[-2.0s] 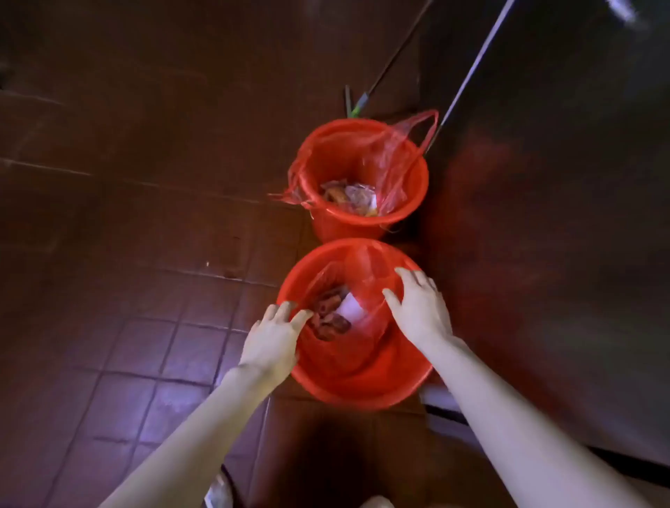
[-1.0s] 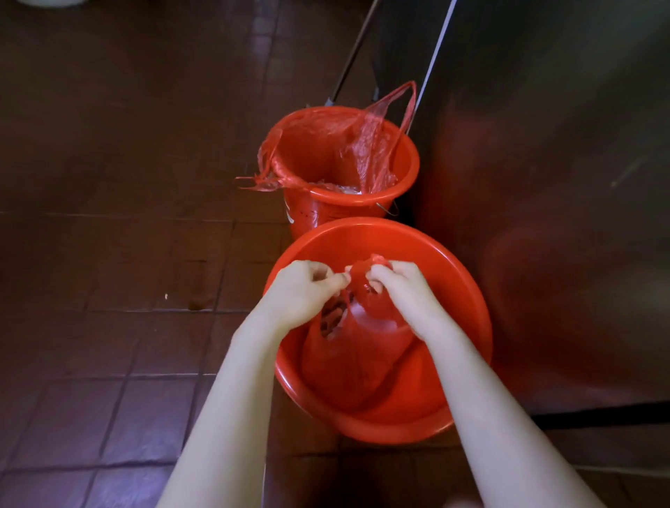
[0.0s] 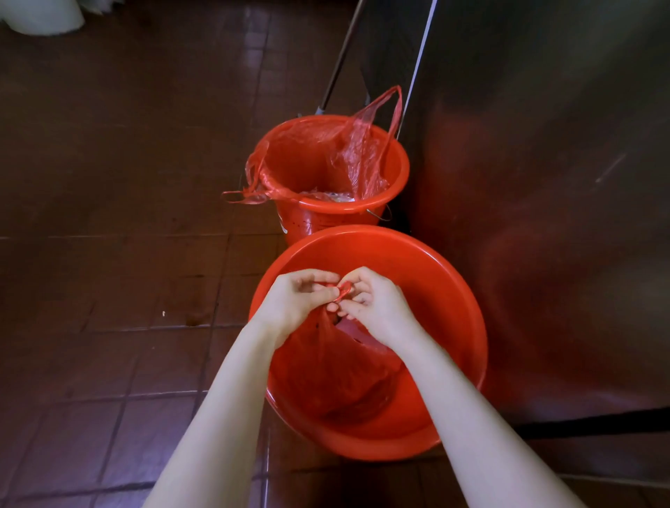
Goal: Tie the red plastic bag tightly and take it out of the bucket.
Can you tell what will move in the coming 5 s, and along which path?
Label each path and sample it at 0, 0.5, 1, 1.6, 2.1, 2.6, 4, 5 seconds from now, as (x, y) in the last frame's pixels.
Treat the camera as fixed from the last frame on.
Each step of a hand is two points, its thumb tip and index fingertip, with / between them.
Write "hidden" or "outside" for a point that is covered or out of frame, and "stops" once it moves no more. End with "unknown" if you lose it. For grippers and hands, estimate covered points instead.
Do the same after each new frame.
red plastic bucket: (368, 341) (368, 341) (368, 341) (368, 341) (368, 341) (368, 341) (304, 336) (174, 260)
small red plastic bag: (340, 356) (345, 359) (341, 359) (339, 352) (338, 339) (349, 341) (180, 255) (180, 255)
left hand: (339, 291)/(339, 277) (355, 300)/(339, 311) (331, 304)/(320, 306) (333, 283)/(319, 296) (307, 280)/(283, 290) (329, 297)/(312, 286) (228, 444)/(226, 413) (230, 324)/(232, 306)
right hand: (339, 301)/(339, 289) (354, 282)/(359, 286) (341, 304)/(338, 320) (347, 286)/(345, 288) (377, 275)/(378, 271) (371, 266)/(407, 273) (399, 345)/(405, 305) (332, 216)/(326, 195)

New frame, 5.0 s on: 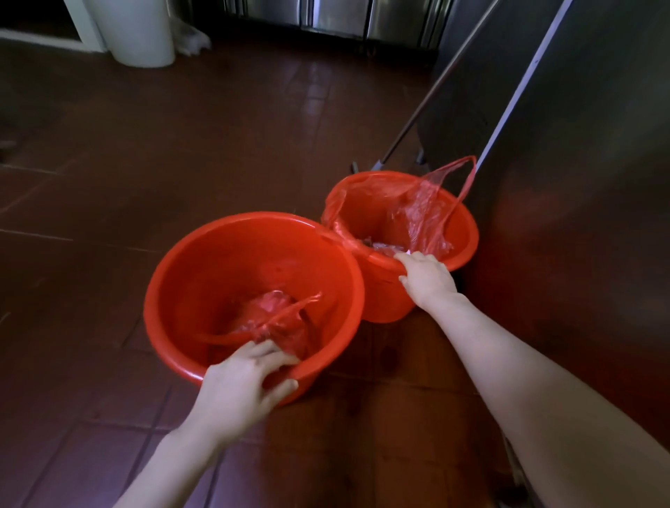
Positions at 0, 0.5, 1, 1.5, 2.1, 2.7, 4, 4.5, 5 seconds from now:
red plastic bucket: (256, 304) (228, 266) (240, 277) stops
red plastic bucket with wire handle: (401, 237) (416, 274) (448, 343) (450, 408) stops
larger red plastic bag: (400, 218) (400, 218) (421, 332) (424, 391) (417, 388) (411, 396) (400, 405) (398, 412) (394, 409)
left hand: (300, 382)/(302, 360) (304, 298)/(299, 285) (325, 305)/(320, 305) (387, 308)/(382, 306) (396, 303)/(421, 306) (407, 306)/(416, 303) (419, 344)/(412, 352) (382, 321)/(386, 330) (368, 315)/(369, 332)
right hand: (401, 275)/(395, 252) (408, 324)/(395, 300) (423, 422)/(410, 390) (475, 389)/(477, 375) (432, 326)/(433, 313) (426, 316)/(407, 310) (420, 334)/(414, 343) (402, 356)/(391, 372) (421, 333)/(403, 335)

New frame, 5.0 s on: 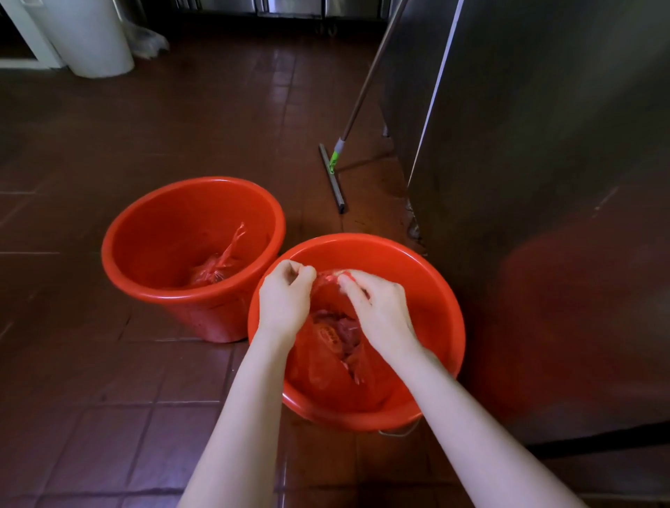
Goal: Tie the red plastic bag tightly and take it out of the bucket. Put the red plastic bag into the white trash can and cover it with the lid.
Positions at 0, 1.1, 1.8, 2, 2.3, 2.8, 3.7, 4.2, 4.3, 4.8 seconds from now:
red plastic bucket: (196, 255) (196, 255) (196, 255) (196, 255) (195, 253) (182, 324) stops
small red plastic bag: (214, 270) (214, 270) (214, 270) (214, 270) (214, 270) (202, 367) (63, 234) hidden hidden hidden
larger red plastic bag: (340, 344) (344, 358) (357, 354) (364, 352) (362, 349) (363, 356) (375, 192) hidden hidden hidden
left hand: (307, 268)/(308, 281) (261, 325)/(251, 328) (312, 399)/(306, 366) (263, 308)/(251, 284) (208, 295)/(211, 278) (198, 345)/(198, 322) outside unknown
right hand: (344, 273)/(333, 278) (397, 318)/(403, 327) (371, 329)/(364, 319) (381, 328)/(374, 319) (375, 325)/(370, 317) (374, 332)/(368, 313) (408, 177)/(396, 158) unknown

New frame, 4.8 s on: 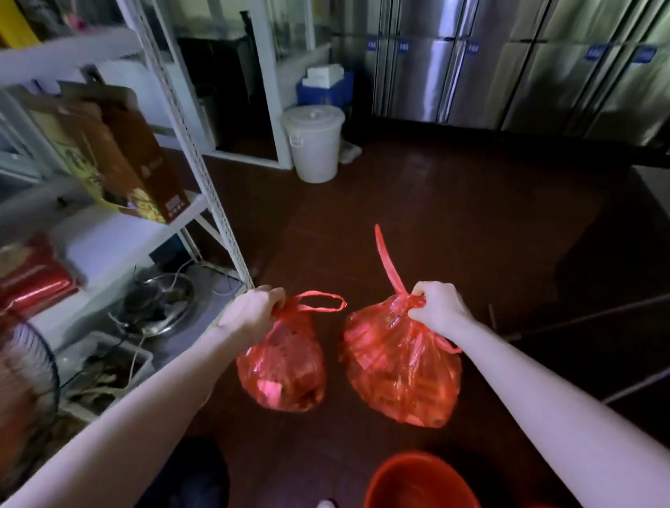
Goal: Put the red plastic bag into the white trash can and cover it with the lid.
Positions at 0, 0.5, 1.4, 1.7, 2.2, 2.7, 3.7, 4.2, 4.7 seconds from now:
small red plastic bag: (283, 361) (287, 231) (328, 128) (335, 114) (348, 107) (356, 142) (357, 168) stops
larger red plastic bag: (402, 359) (380, 250) (384, 148) (381, 127) (378, 123) (377, 153) (379, 174) stops
left hand: (277, 315)/(278, 309) (283, 192)/(287, 189) (328, 106)/(328, 101) (335, 92)/(335, 88) (347, 91)/(348, 91) (356, 129)/(358, 128) (352, 108)/(353, 110) (310, 119)/(304, 116) (305, 118)/(302, 116)
right hand: (409, 309)/(410, 301) (379, 193)/(382, 191) (384, 105)/(386, 104) (380, 88)/(381, 88) (378, 89)/(380, 89) (378, 126)/(381, 127) (357, 116)/(355, 116) (319, 113)/(317, 111) (312, 117)/(309, 117)

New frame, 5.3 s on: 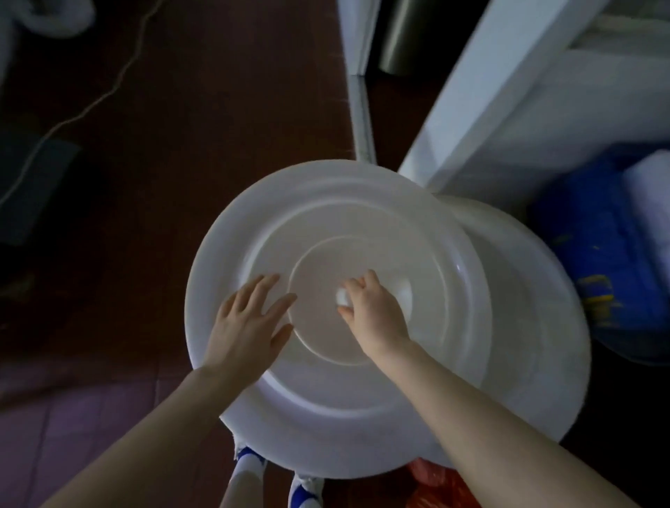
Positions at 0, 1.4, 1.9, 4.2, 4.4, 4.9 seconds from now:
small red plastic bag: (434, 473) (434, 473) (434, 473) outside outside (575, 391)
larger red plastic bag: (445, 499) (445, 499) (445, 499) outside outside outside
white round trash can lid: (339, 312) (223, 346) stops
left hand: (287, 332)/(289, 300) (197, 420)/(198, 396) (259, 462)/(271, 434) outside outside outside
right hand: (341, 307)/(344, 289) (226, 367)/(223, 355) (296, 455)/(300, 432) outside outside outside

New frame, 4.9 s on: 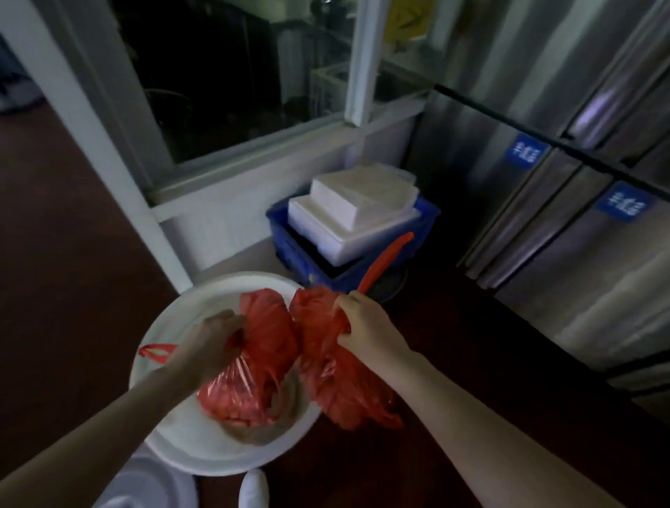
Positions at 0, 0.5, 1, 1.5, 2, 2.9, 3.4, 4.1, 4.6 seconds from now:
small red plastic bag: (249, 361) (209, 355) (229, 389) (222, 393) (222, 393) hidden hidden hidden hidden
larger red plastic bag: (340, 361) (269, 349) (273, 384) (272, 378) stops
white round trash can lid: (141, 484) (141, 484) (141, 484) (141, 484) (141, 484) (141, 484) outside outside outside
left hand: (236, 349)/(243, 341) (205, 352)/(213, 343) (227, 384)/(232, 377) (211, 390)/(214, 381) outside outside outside outside outside
right hand: (343, 330)/(337, 309) (264, 329)/(262, 319) (266, 367)/(263, 360) (249, 375)/(243, 369) (131, 458)/(113, 450) outside outside outside outside

